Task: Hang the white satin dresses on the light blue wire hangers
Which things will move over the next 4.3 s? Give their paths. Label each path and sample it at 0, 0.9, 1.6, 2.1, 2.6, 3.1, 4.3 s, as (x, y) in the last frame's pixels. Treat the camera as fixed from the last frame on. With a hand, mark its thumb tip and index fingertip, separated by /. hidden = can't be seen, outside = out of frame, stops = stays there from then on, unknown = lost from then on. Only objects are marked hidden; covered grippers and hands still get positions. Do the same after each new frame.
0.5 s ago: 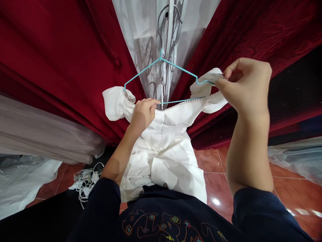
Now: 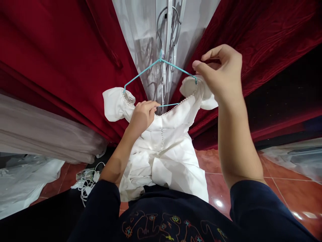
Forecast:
light blue wire hanger: (162, 79) (165, 79) (164, 80) (163, 79) (165, 79) (168, 78) (171, 79)
left hand: (153, 108)/(161, 108) (120, 92)/(123, 89) (137, 114)/(141, 113) (143, 108)/(148, 103) (149, 103)/(153, 104) (151, 101)/(154, 101) (144, 114)/(147, 110)
right hand: (192, 62)/(204, 62) (166, 110)/(160, 103) (168, 108)/(159, 103) (165, 110)/(158, 102) (198, 88)/(199, 81) (240, 93)/(237, 85) (176, 101)/(178, 103)

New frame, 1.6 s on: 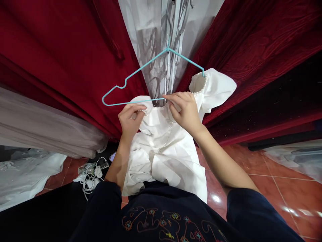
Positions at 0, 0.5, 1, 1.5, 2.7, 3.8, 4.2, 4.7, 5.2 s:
light blue wire hanger: (167, 73) (167, 72) (168, 72) (172, 71) stops
left hand: (138, 109)/(142, 108) (145, 103)/(150, 97) (151, 97)/(155, 99) (153, 96)/(156, 96) (145, 109)/(149, 105) (127, 78)/(127, 72) (129, 88)/(125, 84) (129, 71)/(117, 69) (162, 96)/(170, 94)
right hand: (171, 104)/(161, 99) (167, 106)/(161, 97) (203, 83)/(205, 74) (250, 88)/(247, 79) (179, 97)/(181, 99) stops

